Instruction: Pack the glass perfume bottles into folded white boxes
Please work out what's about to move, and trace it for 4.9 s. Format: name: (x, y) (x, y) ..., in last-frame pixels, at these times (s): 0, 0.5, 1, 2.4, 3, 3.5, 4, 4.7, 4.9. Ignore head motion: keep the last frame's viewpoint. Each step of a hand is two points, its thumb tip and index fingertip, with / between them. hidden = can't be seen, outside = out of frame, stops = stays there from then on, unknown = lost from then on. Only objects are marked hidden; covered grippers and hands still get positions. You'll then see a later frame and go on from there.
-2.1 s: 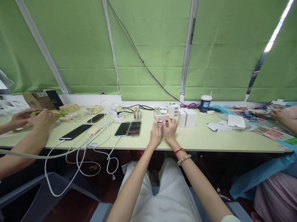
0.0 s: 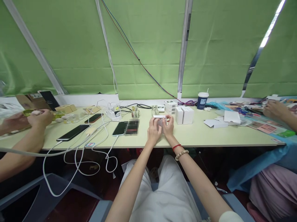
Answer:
left hand: (159, 126)/(159, 120) (159, 126)/(158, 119) (159, 126)/(159, 119) (158, 126)/(158, 120) (158, 126)/(158, 119) (160, 125)/(153, 117) (160, 127)/(155, 121) (159, 129)/(161, 126) (160, 130)/(161, 125)
right hand: (164, 118)/(166, 117) (166, 119)/(166, 116) (165, 120)/(164, 117) (166, 120)/(163, 119) (166, 121)/(163, 121) (161, 123)/(166, 115) (163, 123)/(168, 115) (161, 126)/(162, 122) (162, 125)/(165, 119)

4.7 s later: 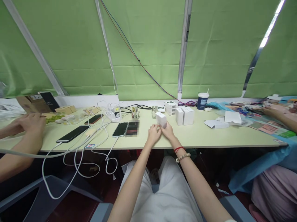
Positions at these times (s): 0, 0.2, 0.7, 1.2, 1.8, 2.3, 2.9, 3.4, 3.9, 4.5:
white perfume box: (161, 120) (162, 119) (169, 118) (168, 117) (169, 117) (175, 116) stops
left hand: (159, 130)/(161, 127) (160, 130)/(161, 126) (159, 130)/(160, 128) (159, 130)/(160, 128) (159, 130)/(160, 128) (159, 130)/(159, 128) (158, 130)/(160, 128) (158, 130)/(160, 128) (158, 128)/(159, 130) (160, 129)/(158, 135)
right hand: (161, 127)/(162, 123) (163, 126)/(165, 119) (168, 123)/(168, 122) (165, 122)/(164, 123) (162, 128)/(165, 120) (166, 125)/(171, 121) (170, 124)/(172, 118) (168, 125)/(174, 120) (162, 128)/(161, 130) (162, 129)/(160, 130)

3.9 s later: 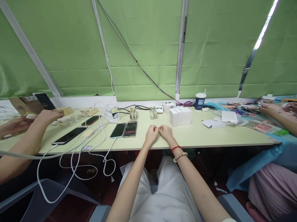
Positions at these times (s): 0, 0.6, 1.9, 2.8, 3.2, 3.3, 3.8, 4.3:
white perfume box with flower print: (159, 110) (159, 110) (159, 110) (159, 110) (159, 110) (159, 110) (159, 107) (160, 104)
left hand: (156, 128)/(157, 131) (158, 130)/(156, 136) (155, 129)/(154, 132) (154, 121)/(153, 124) (155, 121)/(155, 124) (156, 121)/(156, 124) (156, 121)/(156, 125) (156, 117)/(151, 114)
right hand: (160, 129)/(159, 130) (160, 129)/(159, 130) (159, 129)/(159, 131) (159, 120)/(159, 119) (158, 115)/(156, 116) (159, 115)/(157, 115) (157, 111)/(159, 107) (159, 99)/(161, 102)

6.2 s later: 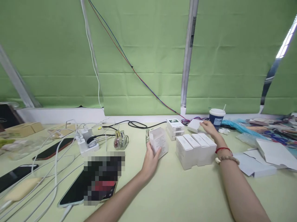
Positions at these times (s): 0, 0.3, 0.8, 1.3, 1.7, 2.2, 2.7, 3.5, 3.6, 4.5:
white perfume box with flower print: (159, 142) (154, 141) (150, 135) (151, 143) stops
white folded cardboard insert: (194, 126) (211, 100) (158, 145) (163, 158) (168, 161) (170, 161) (171, 164) (169, 158) (169, 158) (167, 161)
left hand: (160, 147)/(154, 141) (154, 146)/(144, 136) (158, 148)/(147, 138) (155, 148)/(160, 146) (161, 152)/(174, 157) (168, 158)/(169, 150) (165, 156)/(171, 152) unknown
right hand: (199, 120)/(201, 126) (216, 100)/(216, 95) (160, 143)/(154, 136) (167, 143)/(162, 123) (164, 153)/(161, 135) (156, 155)/(160, 130) (155, 150)/(162, 134) (156, 146)/(161, 134) (156, 145)/(160, 133) (160, 159)/(160, 138)

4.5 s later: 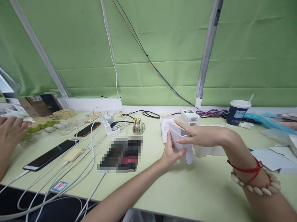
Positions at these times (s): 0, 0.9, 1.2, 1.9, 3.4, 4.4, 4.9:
white perfume box with flower print: (166, 129) (166, 129) (169, 128) (168, 128) (168, 128) (172, 131) (174, 134)
white folded cardboard insert: (182, 145) (175, 134) (182, 113) (184, 106) (186, 101) (177, 111) (179, 112)
left hand: (187, 148)/(174, 128) (181, 142)/(179, 134) (180, 138)/(160, 119) (171, 140)/(158, 127) (168, 135)/(158, 127) (170, 131)/(163, 123) (171, 134)/(168, 123)
right hand: (177, 141)/(175, 124) (177, 141)/(167, 115) (180, 121)/(180, 98) (181, 105)/(194, 91) (183, 104)/(195, 79) (180, 106)/(186, 99) (180, 108)/(184, 101)

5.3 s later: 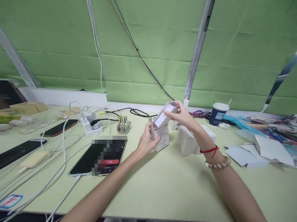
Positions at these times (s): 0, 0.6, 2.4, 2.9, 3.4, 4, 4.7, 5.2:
white perfume box with flower print: (161, 137) (161, 135) (152, 138) (147, 142) (154, 141) (163, 165) (167, 170) hidden
round glass perfume bottle: hidden hidden (146, 119) (146, 119) (146, 119) (146, 119) (154, 127) (159, 129)
left hand: (159, 136)/(155, 127) (160, 137)/(154, 125) (142, 125)/(146, 130) (171, 138)/(157, 131) unknown
right hand: (165, 112)/(170, 106) (164, 120)/(169, 110) (150, 136)/(146, 118) (147, 158)/(141, 133) (151, 137)/(152, 130) (162, 123)/(156, 121) (156, 120)/(157, 122) (156, 122)/(160, 120)

